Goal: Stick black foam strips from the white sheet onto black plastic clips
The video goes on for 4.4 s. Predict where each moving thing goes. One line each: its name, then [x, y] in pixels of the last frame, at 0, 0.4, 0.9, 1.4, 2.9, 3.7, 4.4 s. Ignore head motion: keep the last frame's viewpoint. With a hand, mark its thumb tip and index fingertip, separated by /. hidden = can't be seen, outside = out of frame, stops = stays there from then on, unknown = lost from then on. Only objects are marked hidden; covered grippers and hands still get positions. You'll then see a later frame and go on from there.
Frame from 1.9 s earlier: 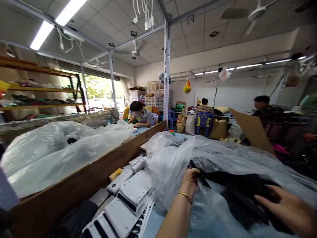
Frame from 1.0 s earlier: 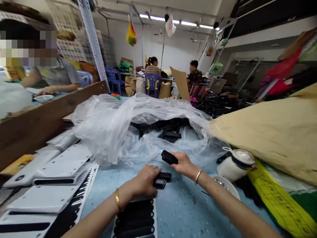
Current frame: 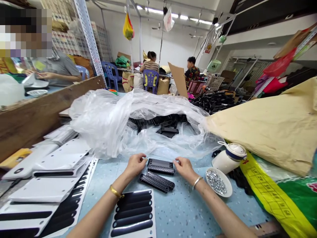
white sheet with black foam strips: [133, 216] [133, 216] [133, 216] [133, 216] [133, 216] hidden [112, 174]
black lattice plastic clip: [161, 163] [162, 161] [162, 164] [162, 164] [162, 164] hidden [158, 173]
black lattice plastic clip: [161, 170] [161, 170] [161, 171] [162, 172] [161, 169] hidden [157, 178]
black lattice plastic clip: [154, 184] [154, 184] [154, 184] [154, 184] [154, 185] hidden [156, 191]
left hand: [149, 158]/[148, 156] [154, 161]/[153, 157] [149, 162]/[148, 159] [151, 164]/[147, 172] [142, 172]/[145, 169] unknown
right hand: [173, 162]/[173, 163] [171, 164]/[172, 166] [173, 172]/[175, 174] [172, 172]/[173, 179] [171, 185]/[169, 176] unknown

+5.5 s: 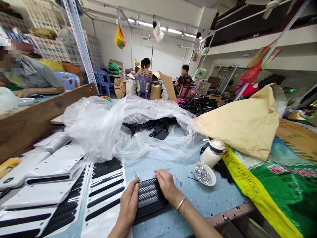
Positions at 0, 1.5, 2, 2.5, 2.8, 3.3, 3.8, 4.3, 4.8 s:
pinch of small silver washers: hidden hidden [201, 170] [205, 169] [171, 183] [153, 191] stops
right hand: [158, 172]/[154, 176] [199, 167]/[200, 164] [196, 169]/[197, 164] [203, 161]/[203, 160] [171, 182]/[169, 183] [162, 182]/[159, 185] [208, 172]/[207, 174] [160, 187]/[158, 189] [160, 181]/[158, 184]

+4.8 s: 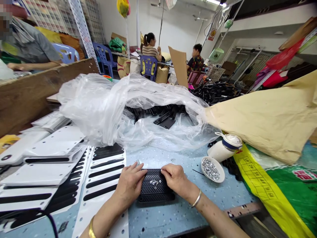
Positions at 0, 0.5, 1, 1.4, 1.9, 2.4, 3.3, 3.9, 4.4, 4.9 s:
left hand: [141, 174]/[148, 172] [140, 175]/[148, 172] [141, 175]/[148, 171] [141, 175]/[148, 171] [141, 175]/[148, 171] [142, 175]/[148, 171] [130, 181]/[143, 173] [135, 175]/[145, 179] [132, 188]/[147, 175] [132, 183]/[144, 173]
right hand: [163, 172]/[160, 174] [167, 172]/[162, 170] [174, 176]/[167, 172] [175, 175]/[168, 171] [176, 175]/[168, 171] [177, 178]/[168, 173] [179, 179]/[168, 172] [180, 178]/[168, 173] [179, 178]/[168, 173] [174, 176]/[169, 175]

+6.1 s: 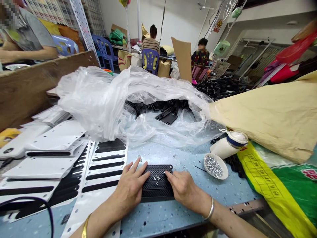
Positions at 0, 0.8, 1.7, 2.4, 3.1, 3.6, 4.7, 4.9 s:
left hand: [138, 183]/[151, 173] [133, 187]/[147, 174] [125, 191]/[143, 173] [145, 188]/[157, 177] [138, 189]/[152, 179] [143, 194]/[156, 185] [139, 197]/[153, 185] [140, 193]/[152, 183]
right hand: [172, 179]/[165, 173] [177, 180]/[169, 173] [178, 179]/[170, 173] [163, 179]/[163, 186] [172, 182]/[162, 179] [179, 184]/[167, 177] [184, 191]/[171, 180] [185, 191]/[171, 179]

